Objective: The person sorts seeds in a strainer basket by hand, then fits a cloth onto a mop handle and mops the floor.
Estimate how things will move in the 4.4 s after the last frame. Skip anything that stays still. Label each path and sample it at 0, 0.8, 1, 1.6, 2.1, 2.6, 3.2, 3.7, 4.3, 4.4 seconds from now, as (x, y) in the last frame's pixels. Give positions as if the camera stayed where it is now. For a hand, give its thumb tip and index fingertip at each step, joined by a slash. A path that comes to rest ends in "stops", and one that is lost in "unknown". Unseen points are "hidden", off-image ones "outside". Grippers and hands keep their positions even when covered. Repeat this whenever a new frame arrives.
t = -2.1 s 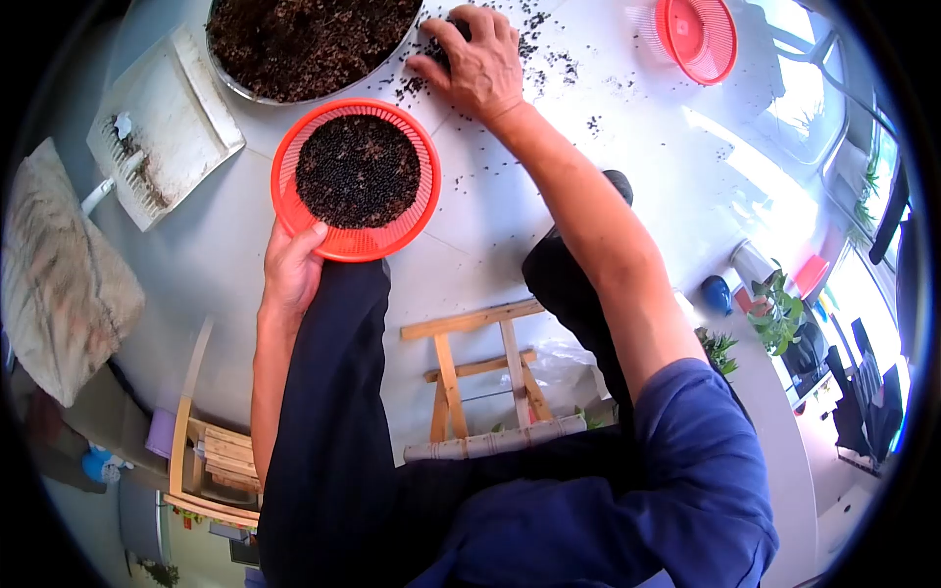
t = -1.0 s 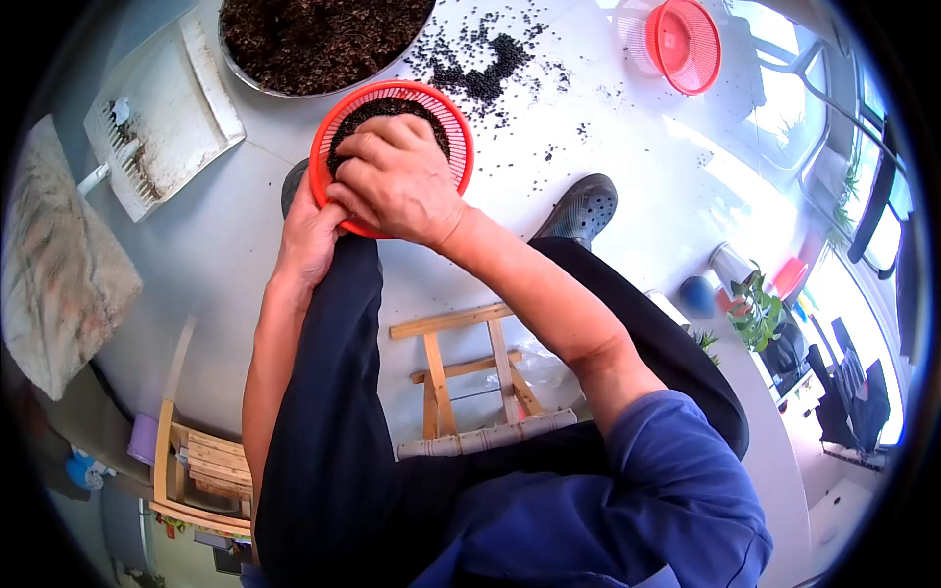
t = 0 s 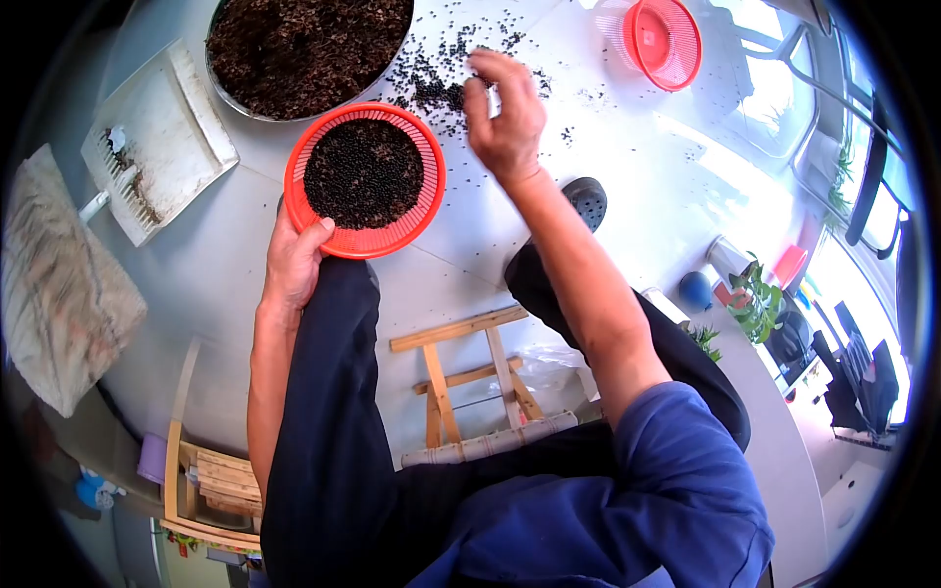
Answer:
red strainer basket of black seeds: (365, 179) (355, 184) (376, 192) (382, 175) (419, 192) (425, 194) (429, 214) stops
left hand: (326, 221)/(318, 179) (320, 227)/(307, 179) (330, 226)/(322, 182) (366, 208)/(358, 163) (389, 215)/(378, 176) (394, 219)/(374, 183) (322, 235)/(306, 193) (656, 583)/(682, 541) outside outside
right hand: (485, 75)/(495, 53) (402, 100)/(420, 92) (403, 85)/(430, 83) (389, 187)/(373, 174) (415, 187)/(412, 179) (439, 199)/(431, 194) (478, 233)/(484, 225) (666, 366)/(573, 315) outside outside

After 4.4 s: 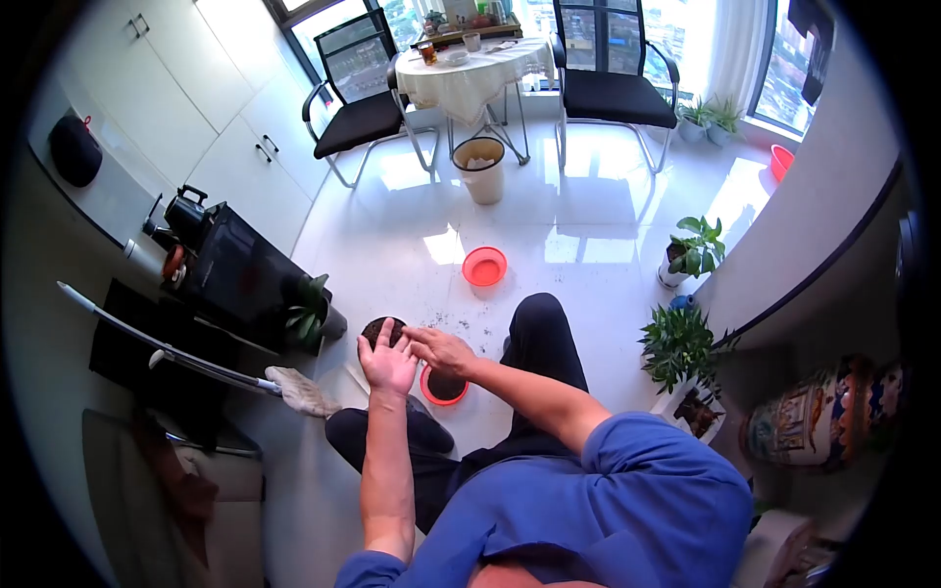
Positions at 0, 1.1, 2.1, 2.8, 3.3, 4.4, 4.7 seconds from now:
long-handled mop with beige cloth head: (300, 391) (300, 391) (300, 391) (300, 391) (295, 442) (326, 518) (330, 524)
white long-handled dustpan: (344, 387) (344, 387) (344, 387) (340, 405) (324, 441) (357, 508) (355, 508)
left hand: (360, 335)/(396, 321) (388, 394)/(404, 386) (247, 413)/(247, 412) (234, 375)/(232, 374) (228, 441)/(226, 441) (281, 508)/(279, 509) (284, 508)/(282, 509)
right hand: (412, 351)/(407, 336) (609, 360)/(607, 358) (606, 376)/(606, 379) (612, 359)/(613, 364) (522, 248)/(525, 255) (201, 508)/(213, 496) (200, 502)/(208, 493)

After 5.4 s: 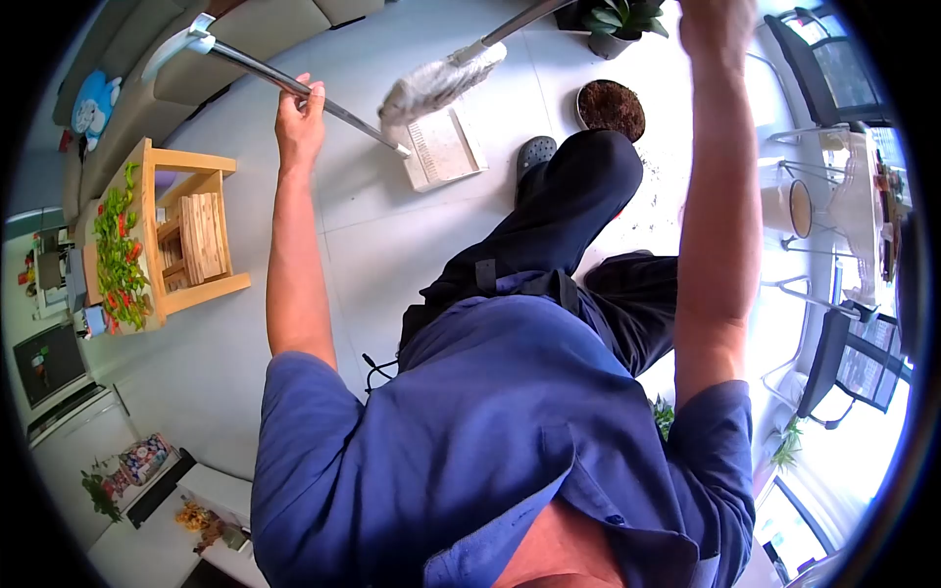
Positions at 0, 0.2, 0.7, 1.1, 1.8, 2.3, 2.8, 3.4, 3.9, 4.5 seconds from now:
long-handled mop with beige cloth head: (438, 85) (446, 60) (485, 36) (500, 16) (466, 29) (469, 31) (509, 29) (530, 24) (543, 10) (501, 55)
white long-handled dustpan: (438, 148) (442, 126) stops
left hand: (316, 88)/(303, 78) (313, 108)/(291, 108) (413, 75)/(396, 68) (452, 1)/outside outside outside outside (442, 3)/outside (440, 97)/(438, 100) (444, 74)/(446, 86)
right hand: outside (807, 35)/(790, 39) (822, 173)/(810, 178) (797, 186)/(785, 190) (764, 191)/(757, 200) (701, 184)/(712, 175) (722, 180)/(727, 179) (720, 161)/(725, 160) (730, 149)/(732, 149) (706, 155)/(711, 153)

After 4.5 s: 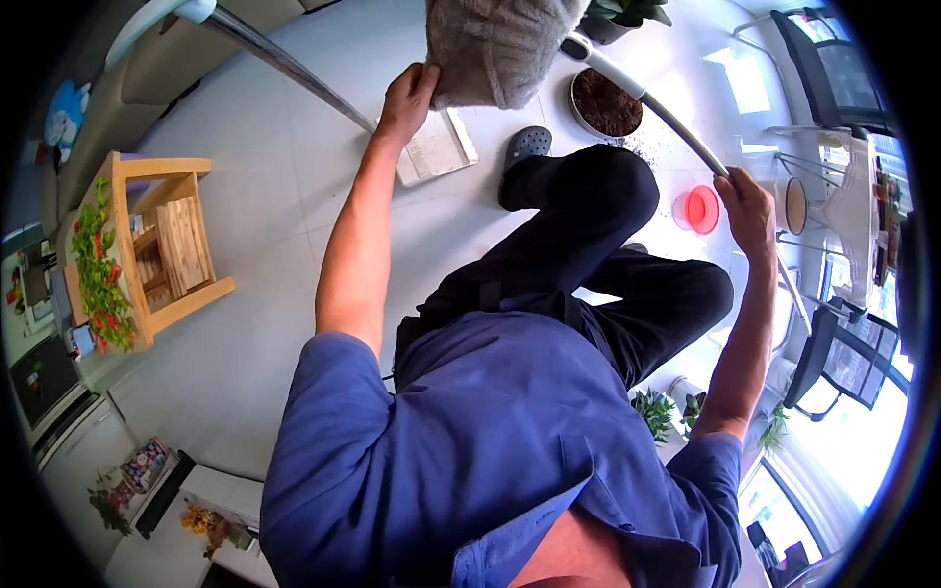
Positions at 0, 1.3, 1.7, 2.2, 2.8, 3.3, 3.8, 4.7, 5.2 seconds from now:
long-handled mop with beige cloth head: (497, 47) (507, 59) (502, 84) (579, 119) (518, 24) (536, 108) (524, 114) (517, 139) (564, 100)
left hand: (435, 73)/(436, 84) (455, 178)/(415, 98) (494, 252)/(459, 168) (626, 315)/(659, 229) (484, 106)/outside (458, 156)/(464, 110) (428, 157)/(436, 115) (387, 118)/(425, 52) (404, 57)/(428, 9)
right hand: (719, 181)/(724, 177) (716, 209)/(706, 224) (716, 214)/(702, 226) (702, 193)/(690, 197) (739, 217)/(734, 225) (725, 240)/(713, 258) (719, 239)/(705, 254) (712, 234)/(697, 251) (751, 255)/(732, 266)

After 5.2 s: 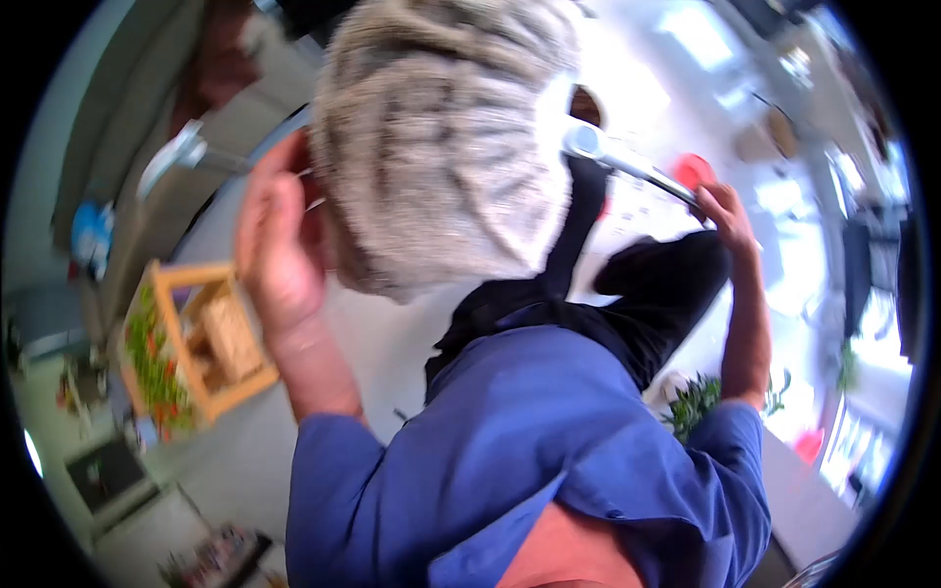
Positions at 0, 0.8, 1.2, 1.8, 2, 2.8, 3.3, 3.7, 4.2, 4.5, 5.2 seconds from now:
long-handled mop with beige cloth head: (444, 144) (790, 159) (759, 240) (778, 190) (777, 200) (782, 172) (774, 207) (797, 240) (796, 299) (784, 300) (825, 250)
left hand: (241, 210)/(263, 163) (397, 156)/(406, 152) (428, 143)/(430, 144) (427, 167)/(426, 170) (438, 160)/(434, 163) (454, 155)/(450, 161) (474, 140)/(469, 146) (477, 131)/(477, 135) (460, 149)/(459, 153) (459, 153)/(457, 159) (417, 196)/(407, 202)
right hand: (680, 175)/(675, 198) (725, 318)/(721, 317) (673, 346)/(668, 353) (729, 233)/(729, 232) (716, 267)/(717, 264) (733, 200)/(732, 200) (715, 310)/(716, 300) (678, 369)/(675, 366) (672, 371)/(669, 368) (675, 373)/(665, 381) (790, 280)/(787, 279)

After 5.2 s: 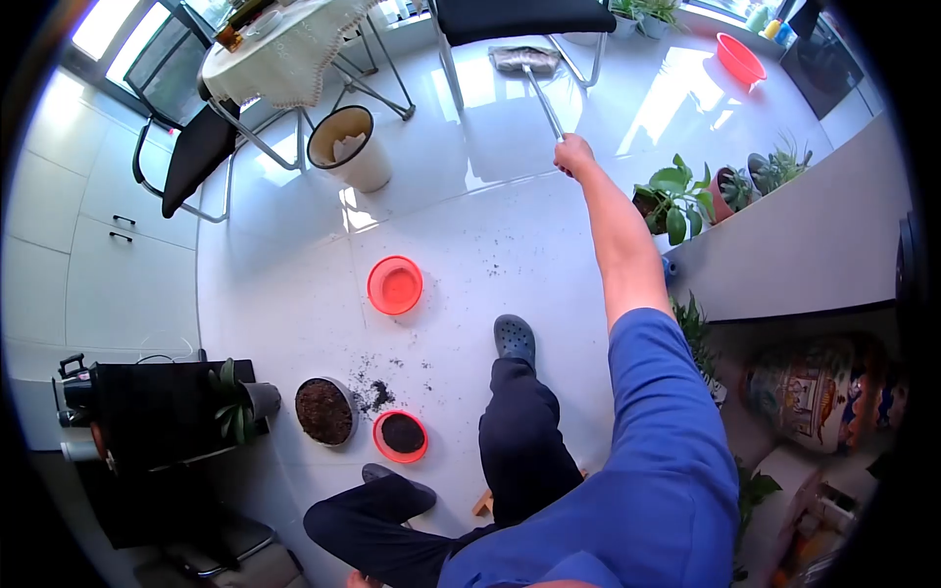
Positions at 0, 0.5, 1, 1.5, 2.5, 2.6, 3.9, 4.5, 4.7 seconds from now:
long-handled mop with beige cloth head: (525, 60) (543, 214) (650, 156) (555, 396) (475, 410) (467, 475) (565, 394) (513, 551) (491, 552)
left hand: (356, 568)/(361, 566) (357, 545)/(362, 541) (362, 559)/(365, 555) (368, 553)/(374, 552) (384, 569)/(388, 567) (375, 562)/(380, 561) (335, 583)/(337, 575) stops
right hand: (562, 144)/(561, 145) (629, 455)/(629, 452) (654, 276)/(661, 293) (608, 548)/(609, 548) (566, 520)/(573, 521) (601, 562)/(599, 557) (615, 392)/(620, 367) (425, 519)/(459, 506) (389, 523)/(415, 507)

